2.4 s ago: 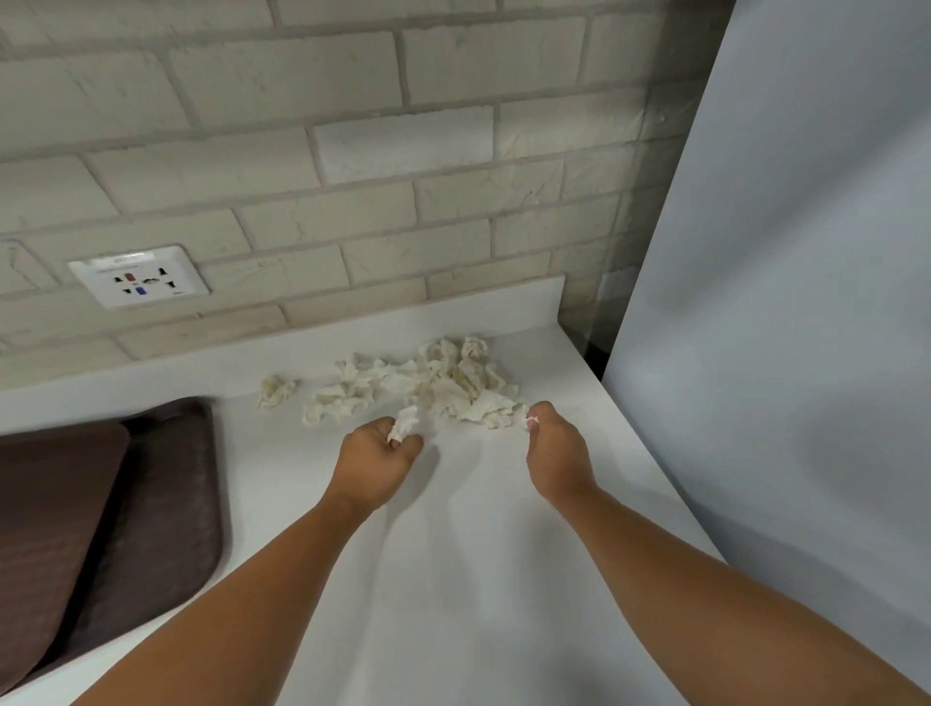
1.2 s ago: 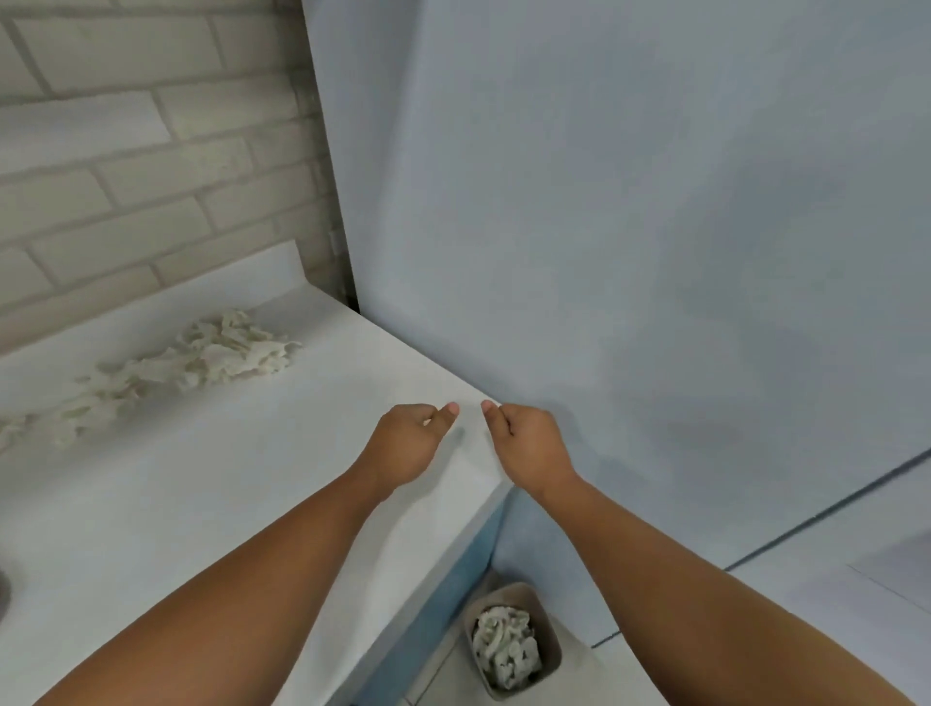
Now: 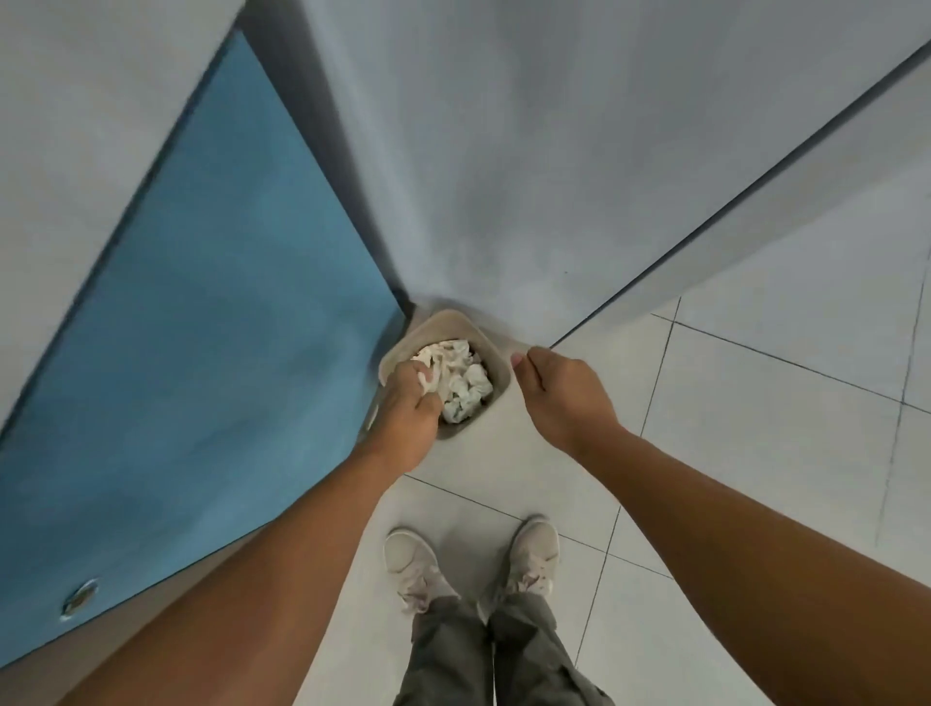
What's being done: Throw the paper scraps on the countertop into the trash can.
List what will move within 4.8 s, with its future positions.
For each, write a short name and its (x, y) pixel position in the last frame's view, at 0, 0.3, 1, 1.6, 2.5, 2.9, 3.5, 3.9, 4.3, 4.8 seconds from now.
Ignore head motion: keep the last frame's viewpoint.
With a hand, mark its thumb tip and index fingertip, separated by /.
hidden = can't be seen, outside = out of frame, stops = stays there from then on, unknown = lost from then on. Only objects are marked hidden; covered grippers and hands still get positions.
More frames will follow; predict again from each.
left hand: (434, 396)/(432, 381) (434, 396)/(438, 378) (401, 398)/(400, 371) (415, 383)/(408, 346) unknown
right hand: (519, 353)/(537, 388) (527, 376)/(512, 380) (464, 388)/(457, 369) (485, 388)/(497, 340) unknown

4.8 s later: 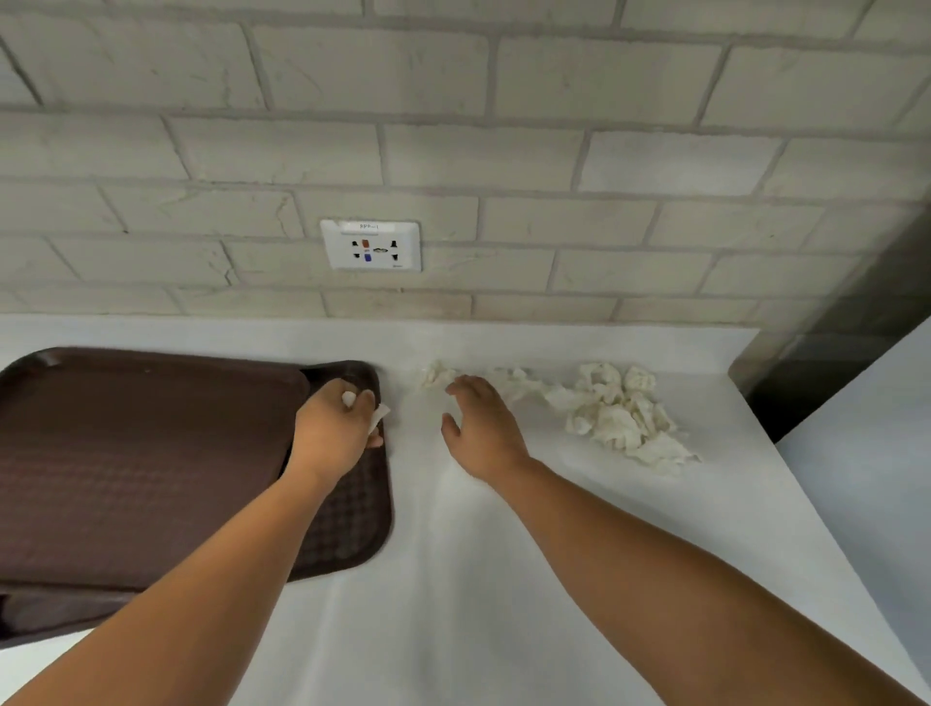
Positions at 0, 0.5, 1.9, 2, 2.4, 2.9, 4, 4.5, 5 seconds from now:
crumpled white paper scrap: (367, 409) (296, 449) hidden hidden hidden hidden hidden hidden hidden
crumpled white paper scrap: (436, 376) hidden outside outside outside outside hidden hidden hidden
left hand: (366, 393)/(358, 414) (329, 421)/(298, 469) outside outside outside outside outside outside outside
right hand: (448, 414)/(451, 385) (430, 411)/(420, 410) outside outside outside outside outside outside outside

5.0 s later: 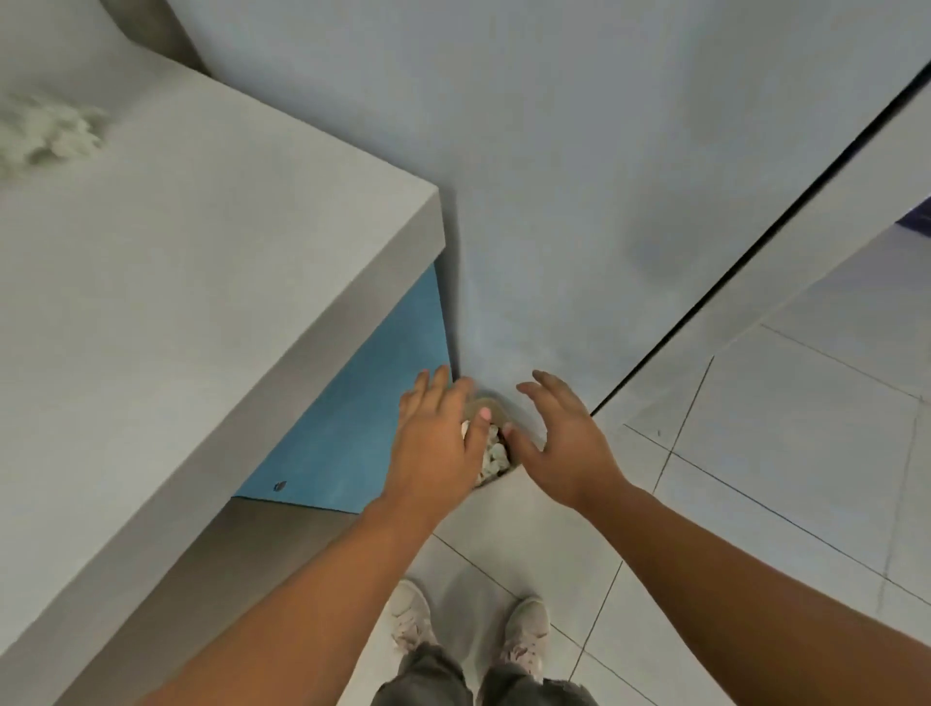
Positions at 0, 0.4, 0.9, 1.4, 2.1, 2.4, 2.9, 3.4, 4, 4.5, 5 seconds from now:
twisted white paper scrap: outside outside outside outside outside outside outside outside outside (63, 233) (311, 363)
crumpled white paper scrap: hidden hidden hidden hidden hidden outside outside outside outside (181, 162) (490, 295)
left hand: (481, 408)/(469, 380) (360, 390)/(332, 331) (10, 302)/outside outside outside outside outside outside outside outside/(23, 132) (437, 307)/(420, 347)
right hand: (508, 425)/(519, 384) (428, 395)/(436, 321) (151, 275)/(148, 205) outside outside outside outside outside outside (147, 96)/(205, 158) (488, 262)/(508, 315)

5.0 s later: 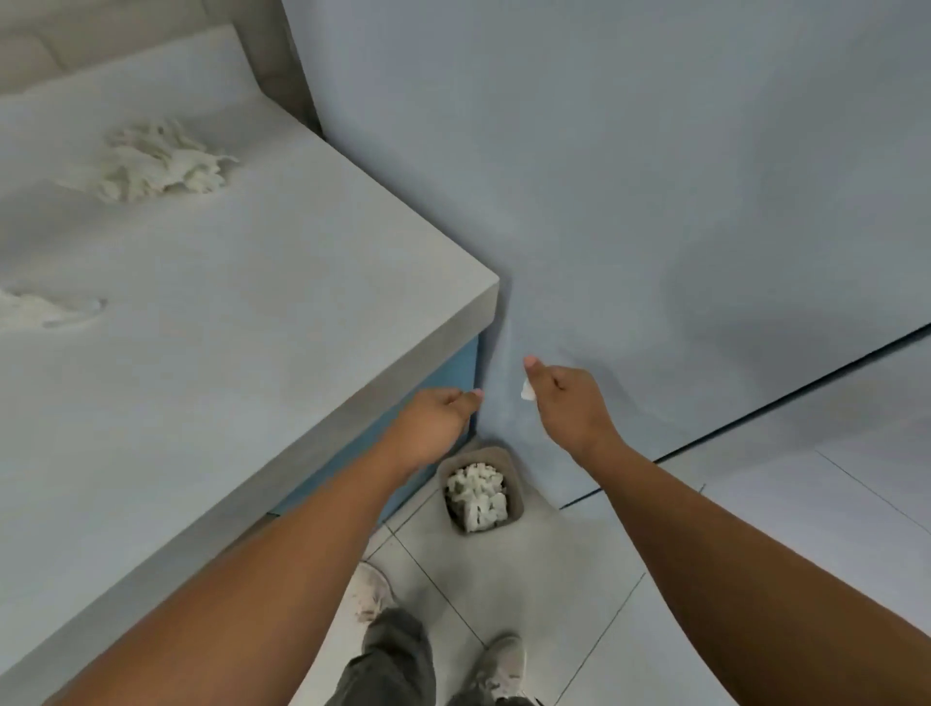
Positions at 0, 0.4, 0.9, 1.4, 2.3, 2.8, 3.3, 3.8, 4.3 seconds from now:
twisted white paper scrap: (346, 402) (419, 453) (474, 490) (465, 479) hidden hidden hidden hidden hidden
crumpled white paper scrap: (528, 389) (519, 439) (512, 476) (508, 498) hidden hidden hidden hidden hidden
long white paper scrap: (44, 309) (44, 309) (44, 309) (44, 309) (44, 309) (44, 309) (44, 309) (44, 309) (107, 289)
left hand: (478, 388)/(457, 422) (477, 451)/(465, 471) (467, 499)/(481, 490) (463, 488)/(467, 472) (481, 456)/(478, 442) (457, 390)/(442, 349) (137, 342)/(110, 304) (55, 309)/outside (57, 295)/(75, 286)
right hand: (531, 357)/(540, 408) (535, 454)/(545, 482) (532, 500)/(527, 518) (510, 502)/(502, 497) (518, 483)/(529, 455) (511, 410)/(519, 358) (249, 331)/(251, 270) (102, 268)/(104, 224) (112, 228)/(121, 208)

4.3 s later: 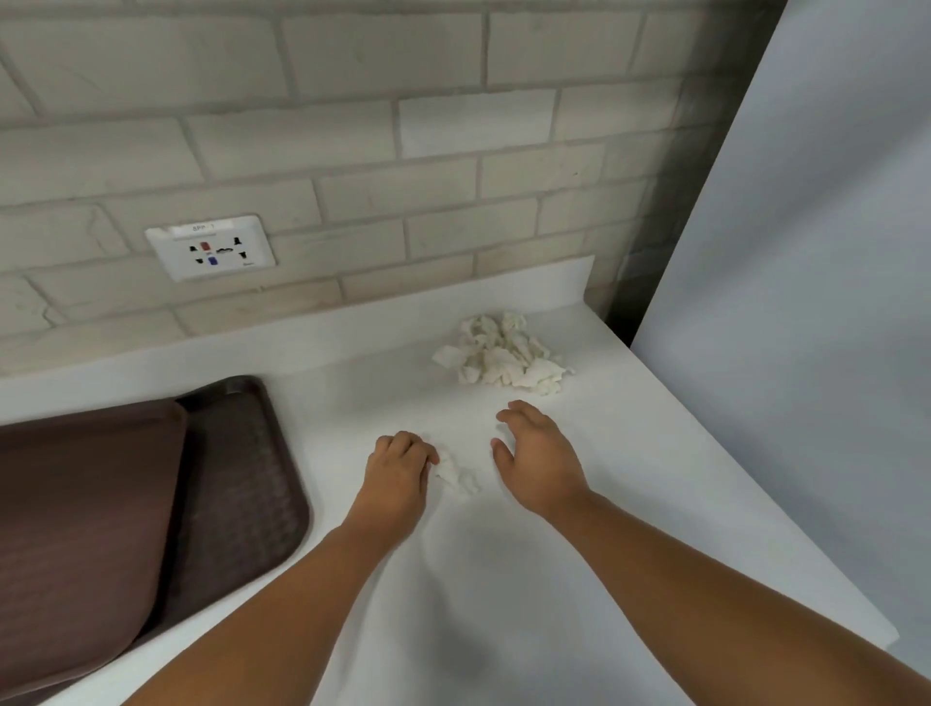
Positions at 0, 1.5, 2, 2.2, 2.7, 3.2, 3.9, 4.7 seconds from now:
long white paper scrap: (448, 467) (429, 448) (477, 489) (488, 497) (500, 513) (624, 619) outside outside
crumpled white paper scrap: hidden (551, 454) (593, 500) (602, 509) (591, 519) (744, 664) outside hidden
left hand: (416, 466)/(431, 462) (465, 432)/(431, 466) (496, 493)/(479, 496) (510, 499)/(494, 506) (533, 511)/(516, 517) (678, 598)/(619, 642) outside outside
right hand: (498, 437)/(500, 412) (578, 426)/(596, 432) (592, 527)/(608, 500) (605, 536)/(614, 524) (583, 543)/(590, 500) (725, 634)/(736, 680) outside outside

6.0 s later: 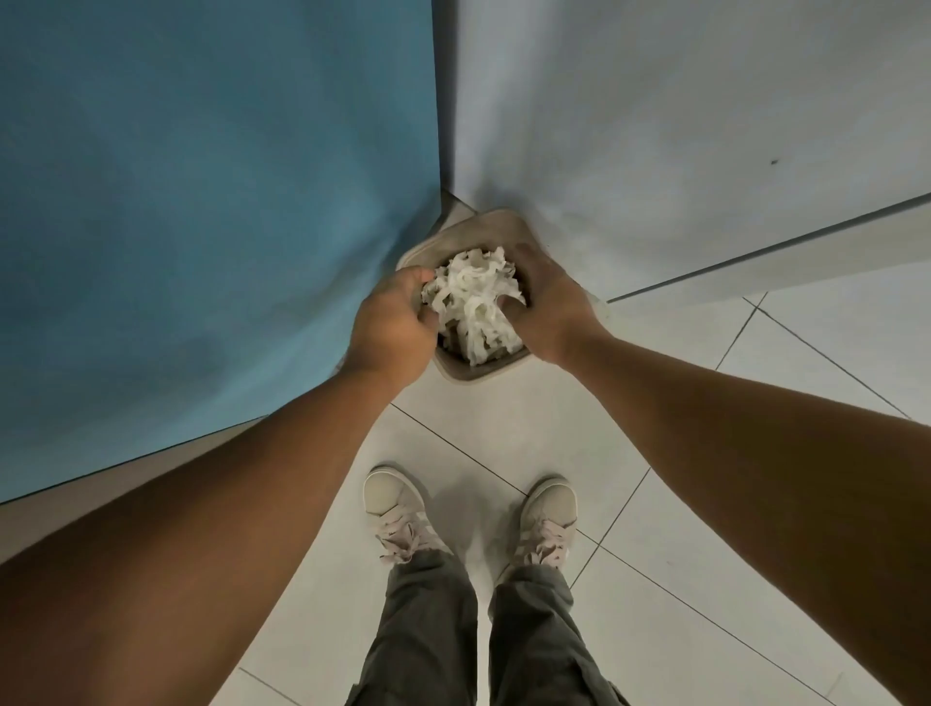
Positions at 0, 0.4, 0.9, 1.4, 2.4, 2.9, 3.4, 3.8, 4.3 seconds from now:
left hand: (427, 307)/(427, 271) (476, 294)/(464, 203) unknown
right hand: (499, 298)/(505, 250) (602, 300)/(612, 189) unknown

